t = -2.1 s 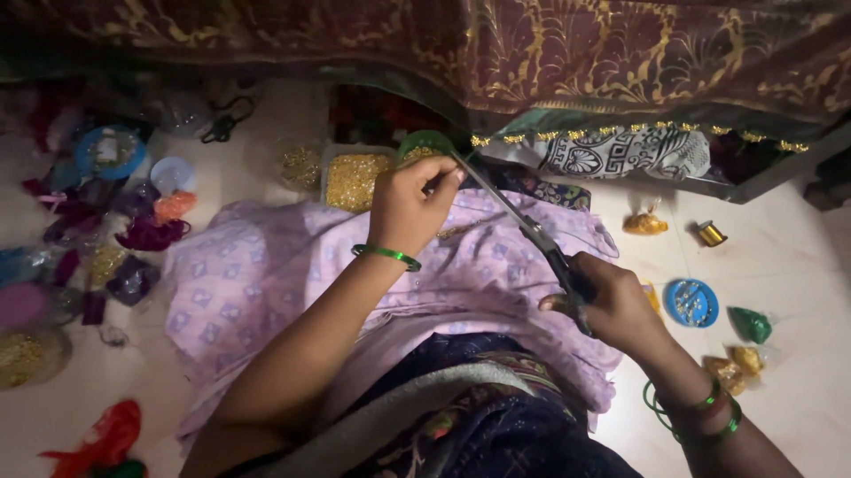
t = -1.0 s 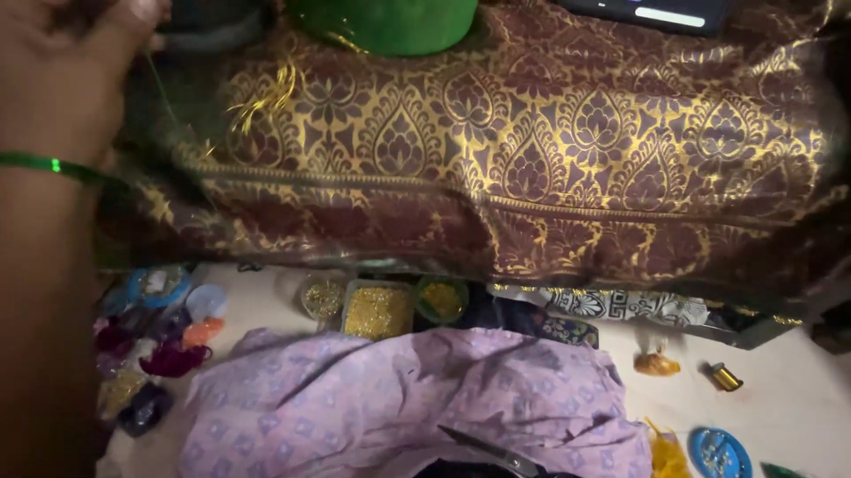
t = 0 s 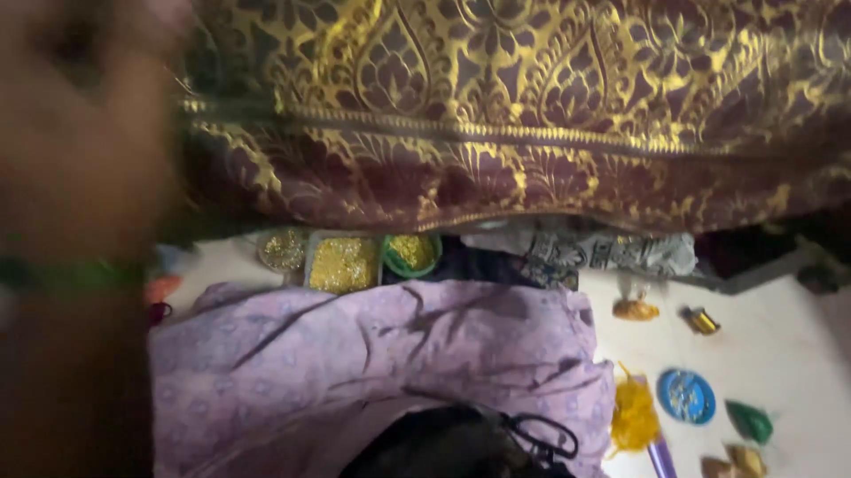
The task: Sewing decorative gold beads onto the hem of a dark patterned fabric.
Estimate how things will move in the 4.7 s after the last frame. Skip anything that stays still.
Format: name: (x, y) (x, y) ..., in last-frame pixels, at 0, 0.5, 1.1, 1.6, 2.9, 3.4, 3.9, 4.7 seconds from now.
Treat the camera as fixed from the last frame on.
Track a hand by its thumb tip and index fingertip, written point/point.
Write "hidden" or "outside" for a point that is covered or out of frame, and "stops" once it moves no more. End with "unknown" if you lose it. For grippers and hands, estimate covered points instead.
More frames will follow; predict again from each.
needle with green thread: hidden hidden (355, 395) (337, 426) (479, 356) (476, 357) (457, 355) (491, 360)
left hand: (212, 56)/(202, 65) (455, 346)/(459, 351) (40, 452)/(48, 447) (120, 459)/(105, 445) (416, 416)/(427, 399) (415, 415)/(426, 401) (415, 411)/(424, 400) (432, 363)/(442, 354)
right hand: (835, 227)/(816, 220) (522, 403)/(498, 386) (621, 360)/(615, 349) (622, 335)/(626, 333) (819, 298)/(819, 297) unknown

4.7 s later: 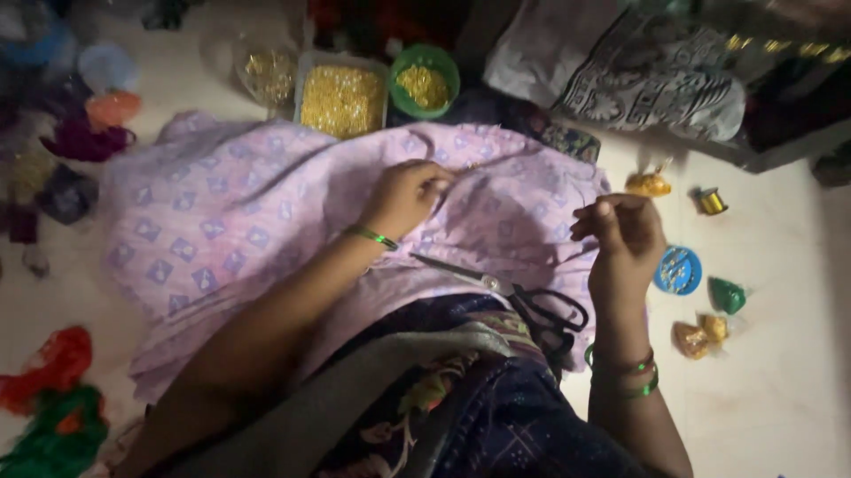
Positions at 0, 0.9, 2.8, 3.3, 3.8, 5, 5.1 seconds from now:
needle with green thread: (512, 194) (464, 179) hidden hidden hidden (446, 195) (444, 194)
left hand: (441, 194)/(452, 186) (416, 237)/(423, 231) unknown
right hand: (603, 206)/(604, 205) (741, 74)/(735, 42) unknown

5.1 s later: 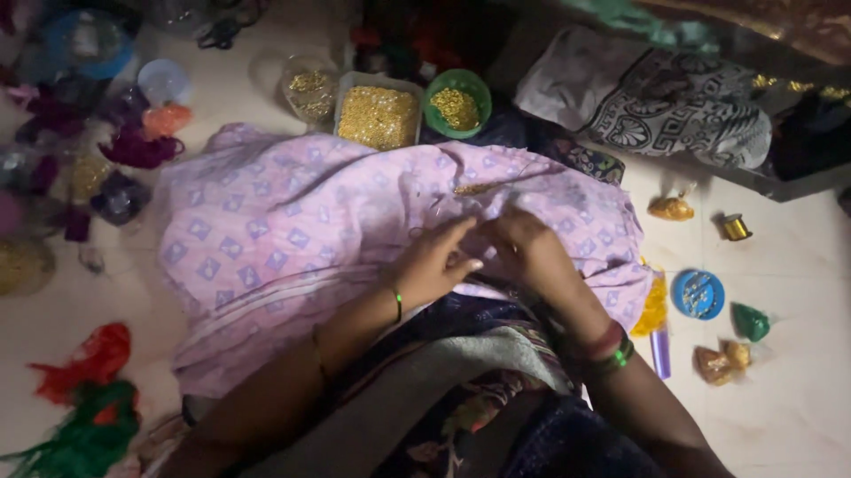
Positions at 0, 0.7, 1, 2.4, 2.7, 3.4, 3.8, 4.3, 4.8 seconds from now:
needle with green thread: (476, 211) (460, 200) (457, 204) (459, 244) (519, 228) (528, 214) (536, 220) (509, 207) (510, 198)
left hand: (474, 262)/(474, 225) (283, 200)/(293, 196) (232, 209)/(242, 211) (242, 209)/(225, 204) (420, 233)/(424, 235) (413, 216)/(416, 216) (425, 146)/(432, 145) (469, 101)/(466, 99) (459, 95)/(457, 97)
right hand: (495, 239)/(489, 227) (639, 219)/(640, 215) (668, 212)/(666, 211) (722, 219)/(730, 225) (736, 231)/(755, 226) (689, 229)/(701, 223) (645, 225)/(653, 224) (657, 220)/(658, 215) (648, 217)/(647, 212)

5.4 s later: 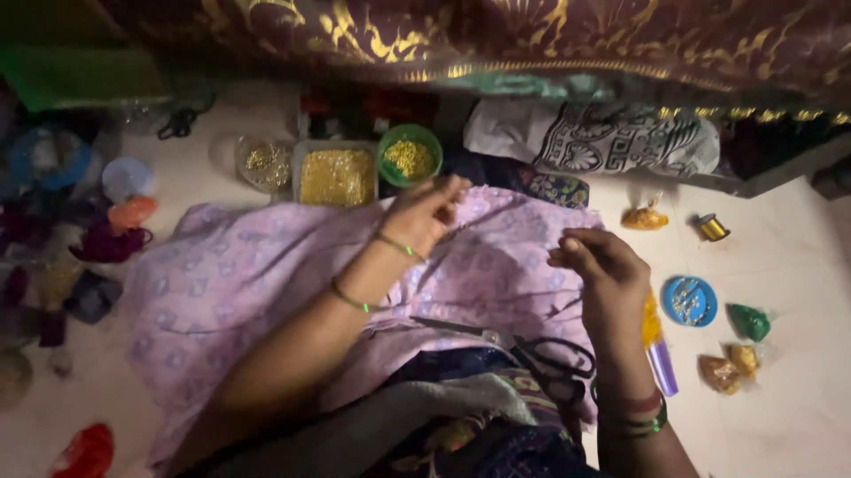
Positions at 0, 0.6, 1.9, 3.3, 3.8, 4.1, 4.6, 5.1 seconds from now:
needle with green thread: (479, 248) (331, 254) (320, 254) (324, 252) (389, 253) (391, 252) (394, 255) (381, 265)
small bunch of gold beads: hidden (463, 256) (441, 274) (452, 271) (512, 269) (522, 265) (523, 272) (507, 264)
left hand: (449, 181)/(459, 187) (448, 245)/(465, 248) (410, 227)/(431, 247) (422, 236)/(453, 250) (344, 195)/(343, 195) (335, 204)/(334, 199) (343, 210)/(339, 210) (356, 197)/(352, 189)
right hand: (569, 245)/(568, 234) (487, 283)/(486, 269) (463, 297)/(464, 291) (461, 283)/(464, 276) (518, 282)/(519, 279) (525, 276)/(530, 274) (528, 286)/(531, 283) (510, 277)/(513, 276)

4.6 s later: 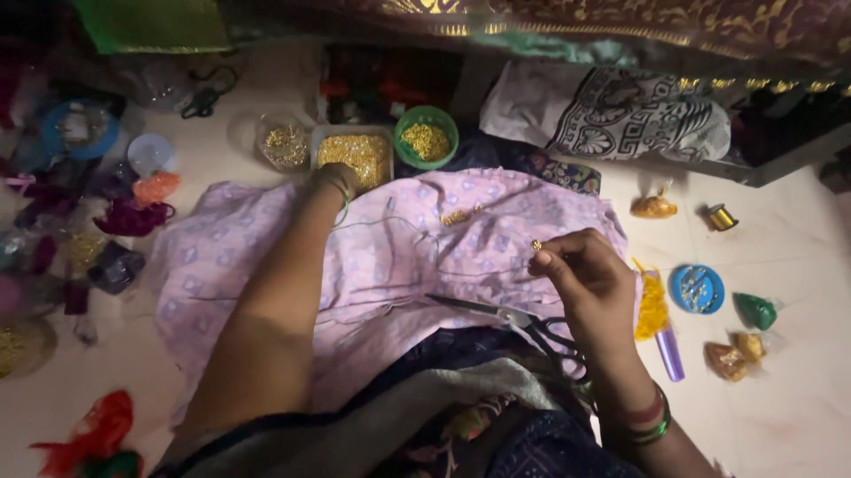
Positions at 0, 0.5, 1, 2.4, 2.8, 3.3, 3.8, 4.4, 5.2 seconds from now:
needle with green thread: (408, 226) (395, 235) (302, 253) (315, 248) (457, 217) (632, 179) (630, 181) (617, 161) (628, 216)
maroon and gold patterned fabric: (572, 27) (572, 27) (572, 27) (572, 27) (572, 27) (565, 50) (557, 59) (544, 51) (588, 29)
small bunch of gold beads: (537, 246) (522, 237) (470, 220) (503, 243) hidden hidden hidden hidden hidden
left hand: (351, 189)/(347, 189) (367, 173)/(363, 165) (442, 210)/(458, 200) (493, 240)/(505, 242) (613, 136)/(602, 148) (632, 162)/(617, 181) (626, 169)/(624, 179) (608, 166)/(605, 174) (582, 165)/(592, 171)
right hand: (542, 259)/(544, 257) (524, 250)/(527, 249) (473, 230)/(479, 225) (512, 245)/(516, 225) (738, 160)/(731, 153) (638, 169)/(644, 161) (636, 176)/(649, 174) (625, 168)/(645, 160) (635, 294)/(639, 285)

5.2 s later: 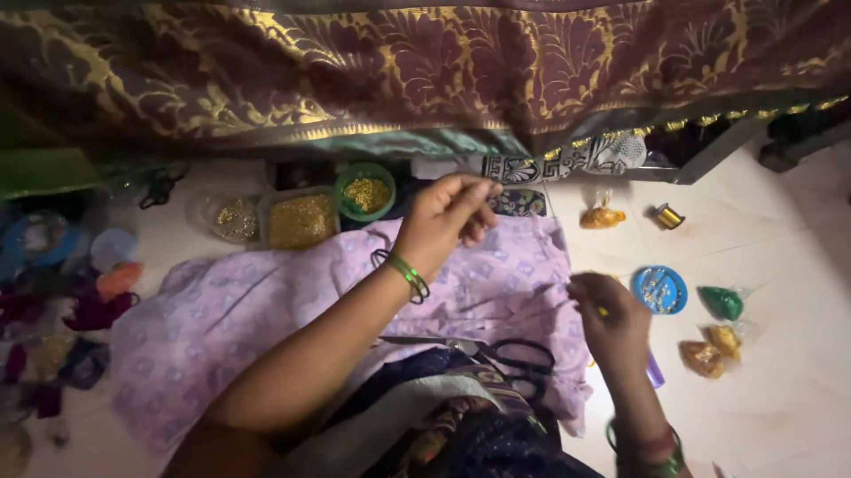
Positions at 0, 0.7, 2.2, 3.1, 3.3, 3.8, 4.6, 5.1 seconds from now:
needle with green thread: (548, 219) (573, 246) (505, 225) (501, 233) (502, 231) (505, 235) (603, 298) (581, 269)
maroon and gold patterned fabric: (452, 73) (455, 88) (437, 101) stops
small bunch of gold beads: hidden hidden (495, 245) (487, 262) (490, 261) (504, 241) (522, 213) (509, 132)
left hand: (482, 188)/(496, 189) (531, 168)/(532, 169) (486, 254)/(481, 257) (481, 270)/(477, 268) (480, 271)/(477, 269) (486, 269)/(484, 259) (509, 228)/(528, 225) (480, 184)/(496, 175)
right hand: (573, 289)/(574, 280) (642, 362)/(640, 359) (532, 241)/(527, 232) (526, 259)/(510, 249) (524, 262)/(507, 251) (499, 279)/(488, 273) (674, 394)/(676, 393) (665, 343)/(666, 341)

